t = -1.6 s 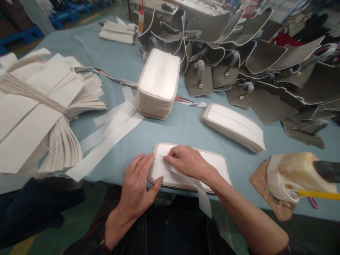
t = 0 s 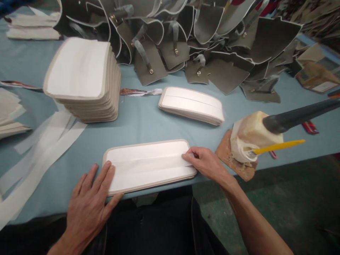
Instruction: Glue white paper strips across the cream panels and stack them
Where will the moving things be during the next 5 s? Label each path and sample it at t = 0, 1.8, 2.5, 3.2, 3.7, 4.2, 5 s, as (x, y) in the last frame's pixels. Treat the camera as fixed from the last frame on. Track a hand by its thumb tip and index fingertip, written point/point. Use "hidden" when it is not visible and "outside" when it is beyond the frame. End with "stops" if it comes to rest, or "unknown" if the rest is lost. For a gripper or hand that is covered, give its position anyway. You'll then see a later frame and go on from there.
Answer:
right hand: (184, 155)/(189, 162) (190, 151)/(190, 156) (189, 151)/(191, 155) (193, 154)/(192, 146) (129, 193)/(143, 160) (167, 172)/(184, 152) (150, 185)/(160, 157)

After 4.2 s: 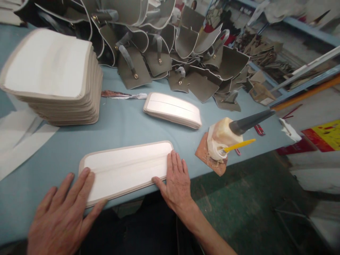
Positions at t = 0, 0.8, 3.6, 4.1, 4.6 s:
cream panel with center seam: (174, 108) (174, 108) (174, 108) (169, 106) (175, 94)
right hand: (152, 176)/(168, 154) (135, 191)/(145, 160) (179, 119)/(182, 105) (177, 117)/(176, 110) (191, 107)/(186, 97)

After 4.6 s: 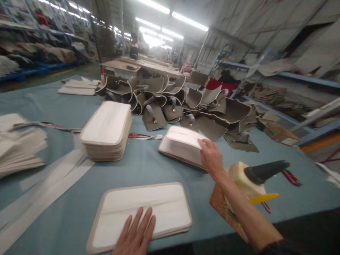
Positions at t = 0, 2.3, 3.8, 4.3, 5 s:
cream panel with center seam: (189, 137) (141, 205) (147, 208) stops
yellow glue brush: (260, 198) (260, 198) (284, 218) (272, 219) (255, 220)
right hand: (203, 151)/(198, 141) (159, 242)/(158, 217) (284, 212)/(273, 217) unknown

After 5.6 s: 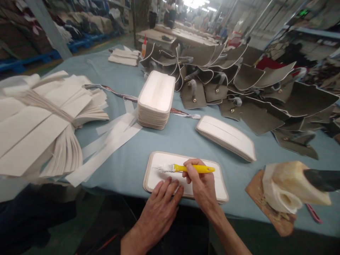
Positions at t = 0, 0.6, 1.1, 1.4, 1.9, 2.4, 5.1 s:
yellow glue brush: (187, 169) (197, 171) (245, 182) (252, 184) (210, 173) (222, 163) (237, 139)
left hand: (178, 205)/(183, 188) (179, 202)/(184, 187) (184, 202)/(190, 184) (182, 202)/(190, 185) (181, 201)/(186, 185) (182, 201)/(186, 184) (174, 199)/(179, 191)
right hand: (187, 163)/(184, 167) (198, 168)/(194, 171) (250, 178)/(243, 180) (259, 180)/(251, 182) (216, 167)/(209, 168) (231, 159)/(222, 161) (239, 147)/(233, 150)

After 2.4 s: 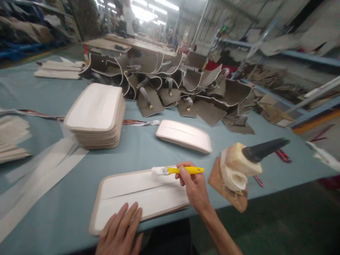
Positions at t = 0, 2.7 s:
yellow glue brush: (178, 170) (194, 138)
left hand: (141, 234)/(140, 212) (133, 235)/(139, 221)
right hand: (177, 168)/(174, 170) (187, 151)/(186, 154)

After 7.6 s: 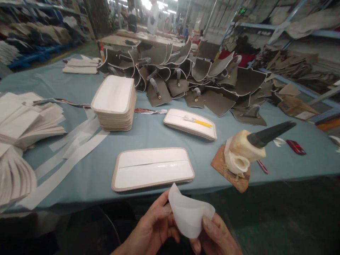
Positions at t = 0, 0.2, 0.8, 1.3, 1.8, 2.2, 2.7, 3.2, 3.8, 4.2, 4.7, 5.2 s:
white paper strip: (190, 215) (190, 218) (178, 213) (168, 216) (144, 183) (148, 178) (150, 178) (149, 177) (152, 176) (153, 176) (152, 175) (152, 172)
left hand: (172, 206)/(183, 193) (168, 212)/(178, 192) (171, 204)/(166, 206) (161, 202)/(155, 211) (119, 186)/(125, 191) (111, 182)/(122, 181) (104, 191)/(109, 188) (103, 188)/(105, 181) (116, 183)/(110, 167) (118, 184)/(111, 165) (131, 191)/(123, 168) (131, 192)/(124, 169)
right hand: (205, 218)/(187, 229) (207, 216)/(193, 232) (197, 219)/(195, 232) (162, 198)/(167, 211) (132, 171)/(138, 180) (131, 166)/(135, 172) (133, 164)/(137, 170) (131, 164)/(136, 169) (134, 163)/(136, 168) (135, 163)/(137, 168) (134, 163)/(136, 167) (147, 166)/(154, 172)

